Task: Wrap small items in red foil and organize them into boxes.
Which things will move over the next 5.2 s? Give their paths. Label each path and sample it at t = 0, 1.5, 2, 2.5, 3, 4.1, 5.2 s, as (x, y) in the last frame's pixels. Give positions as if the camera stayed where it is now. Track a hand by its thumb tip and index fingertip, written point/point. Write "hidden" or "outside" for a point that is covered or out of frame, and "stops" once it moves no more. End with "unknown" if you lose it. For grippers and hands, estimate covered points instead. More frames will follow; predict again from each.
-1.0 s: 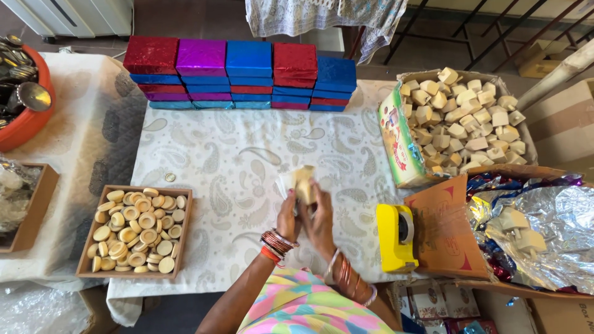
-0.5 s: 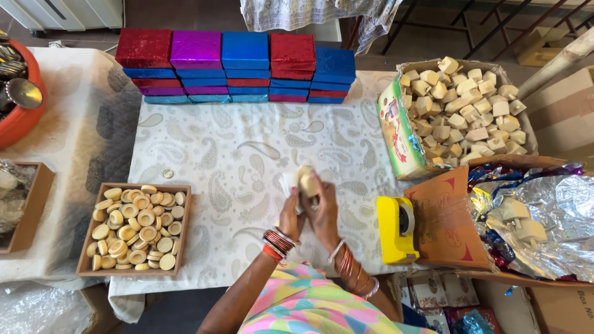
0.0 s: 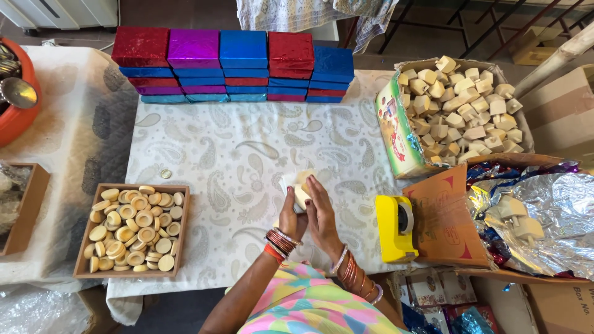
wooden spinning top: (303, 186) (314, 190) (306, 193) (300, 197) (303, 198) (306, 199) (304, 195)
white sandpaper piece: (291, 188) (299, 199) (296, 199) (290, 193) stops
left hand: (290, 188)/(305, 184) (293, 196)/(307, 191) (292, 197)/(306, 194) (286, 193)/(300, 189) (288, 194)/(304, 192) stops
right hand: (309, 200)/(307, 181) (310, 201)/(318, 181) (310, 208)/(311, 192) (300, 217)/(302, 194) (301, 219)/(302, 196) (305, 219)/(303, 200) (306, 210)/(307, 193)

